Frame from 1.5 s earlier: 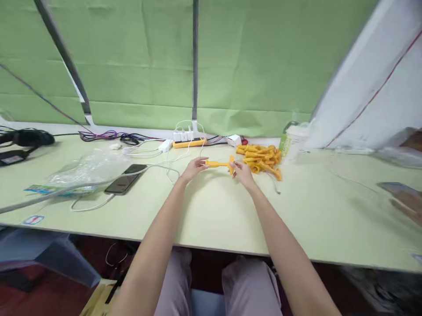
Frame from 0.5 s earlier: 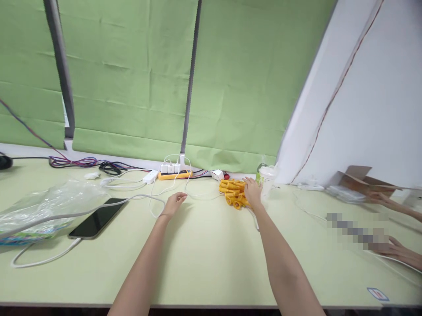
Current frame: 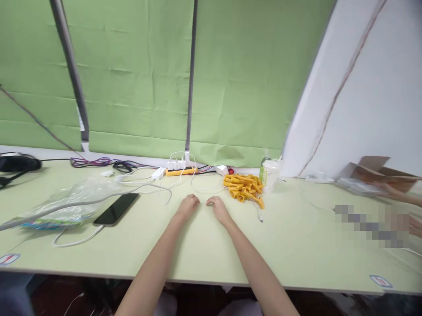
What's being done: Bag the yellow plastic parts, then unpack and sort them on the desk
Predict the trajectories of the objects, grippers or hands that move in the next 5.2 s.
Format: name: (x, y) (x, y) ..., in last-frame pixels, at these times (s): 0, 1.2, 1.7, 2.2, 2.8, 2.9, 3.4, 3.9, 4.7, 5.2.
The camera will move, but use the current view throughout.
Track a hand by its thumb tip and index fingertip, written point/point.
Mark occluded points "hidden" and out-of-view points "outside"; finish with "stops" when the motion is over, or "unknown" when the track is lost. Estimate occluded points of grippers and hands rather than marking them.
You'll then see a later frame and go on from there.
clear plastic bag with colorful header: (69, 202) (80, 198) (152, 200) (203, 202) (203, 203) (203, 204) (200, 203) (196, 203) (197, 206) (193, 207)
yellow plastic part: (256, 200) (256, 200) (256, 200) (256, 200) (258, 201) (257, 200) (253, 195) (227, 195) (202, 208) (194, 206)
left hand: (197, 205)/(201, 205) (67, 194)/(67, 195) unknown
right hand: (215, 208)/(206, 207) (210, 206)/(207, 208) (211, 206)/(207, 209) (219, 198)/(221, 190) (243, 197)/(241, 190) (250, 200)/(250, 192) (248, 195)/(250, 192) (233, 188)/(235, 190) (212, 211)/(211, 204) (205, 210)/(206, 205)

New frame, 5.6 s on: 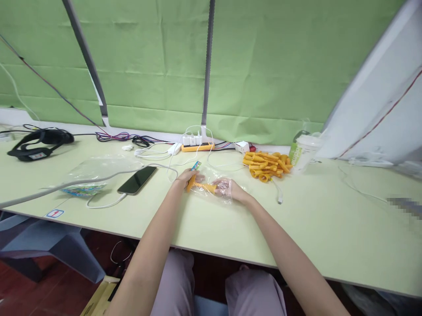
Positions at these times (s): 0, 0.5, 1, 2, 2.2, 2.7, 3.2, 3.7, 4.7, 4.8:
yellow plastic part: hidden hidden hidden hidden hidden (278, 166) (253, 173) (237, 189) (234, 178) (228, 179)
left hand: (202, 171)/(201, 171) (194, 173)/(193, 174) (199, 180)/(195, 171) (196, 176)/(194, 169) stops
right hand: (215, 193)/(213, 186) (215, 195)/(212, 190) (266, 169)/(266, 165) (274, 171)/(275, 170) (272, 171)/(274, 170) (278, 167)/(277, 163) (259, 159)/(255, 159) (231, 184)/(232, 182) (241, 180)/(240, 176) (236, 181)/(236, 177)

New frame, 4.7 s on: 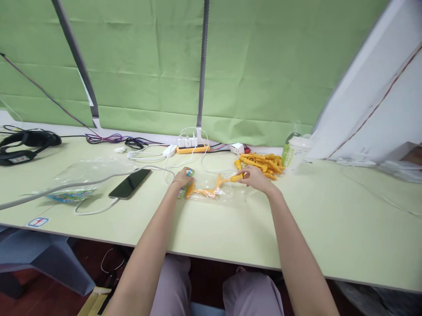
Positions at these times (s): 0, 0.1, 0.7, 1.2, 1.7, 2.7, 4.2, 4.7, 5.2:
yellow plastic part: (230, 179) (224, 180) (206, 177) stops
yellow plastic part: hidden hidden hidden (251, 179) (248, 177) (224, 182) (211, 183) stops
yellow plastic part: hidden hidden hidden hidden hidden (260, 180) hidden (261, 182) (246, 181)
left hand: (193, 179)/(190, 170) (193, 178)/(190, 170) (195, 177)/(190, 168) (195, 177)/(196, 171) (195, 177)/(196, 172) (197, 179)/(197, 173) (201, 181)/(199, 172) (201, 181)/(199, 172) (203, 185)/(200, 172)
right hand: (236, 181)/(235, 177) (232, 182)/(231, 179) (216, 180)/(216, 177) (221, 181)/(217, 177) (253, 179)/(250, 174) (230, 184)/(224, 174) (245, 177)/(241, 174) (267, 181)/(261, 177) (246, 182)/(246, 178)

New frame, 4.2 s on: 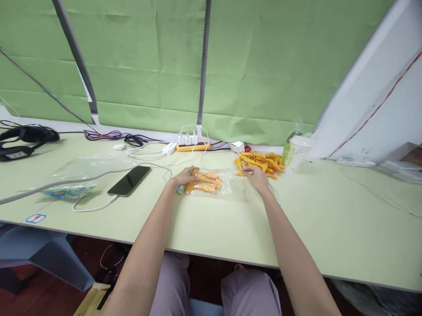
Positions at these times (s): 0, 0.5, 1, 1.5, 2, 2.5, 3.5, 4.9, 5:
yellow plastic part: hidden (261, 181) (246, 180) (221, 183) (220, 184) (221, 185) (216, 186) stops
yellow plastic part: hidden hidden hidden hidden hidden hidden (256, 169) (249, 177) (244, 177)
right hand: (245, 175)/(242, 172) (267, 180)/(261, 175) (246, 180)/(246, 177) (225, 183)/(224, 185) (223, 183)/(222, 178) (229, 190)/(232, 183) (249, 171)/(245, 168) (260, 169)/(257, 169) (251, 173)/(249, 174)

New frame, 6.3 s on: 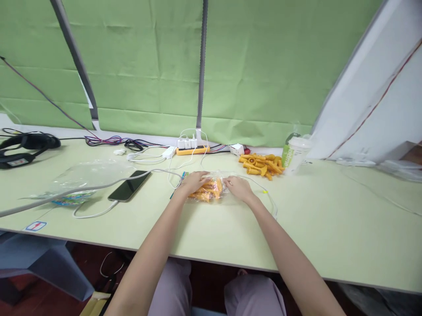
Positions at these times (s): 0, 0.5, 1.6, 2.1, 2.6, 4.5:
clear plastic bag with colorful header: (207, 189) (196, 186) (207, 198) (207, 198) (208, 199) (207, 165)
left hand: (211, 178)/(210, 175) (203, 175)/(196, 174) (198, 176)/(198, 174) (198, 175)/(196, 177) (201, 181)/(199, 173) (199, 155)/(200, 156)
right hand: (227, 178)/(226, 186) (217, 177)/(218, 180) (228, 181)/(223, 176) (229, 177)/(230, 181) (227, 182)/(228, 175) (219, 157)/(220, 150)

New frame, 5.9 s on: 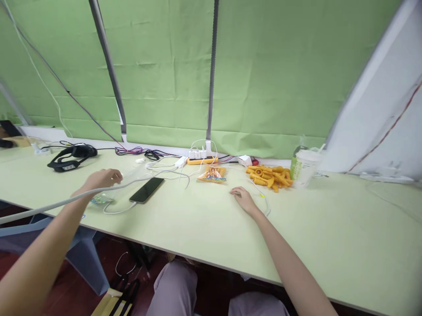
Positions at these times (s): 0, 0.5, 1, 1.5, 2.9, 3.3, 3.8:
clear plastic bag with colorful header: (117, 184) (218, 211) (223, 202) (218, 202) stops
yellow plastic part: hidden hidden hidden (278, 180) (236, 212) (256, 207) (245, 194)
left hand: (122, 183)/(124, 183) (204, 224)/(215, 229) (207, 185)/(205, 177) (203, 185)/(201, 181) (196, 185)/(196, 186) (197, 185)/(196, 186) (199, 182)/(200, 182)
right hand: (237, 196)/(230, 194) (239, 187)/(234, 189) (245, 189)/(248, 181) (272, 182)/(270, 174) (242, 212)/(238, 209) (261, 207)/(259, 207) (251, 194)/(248, 193)

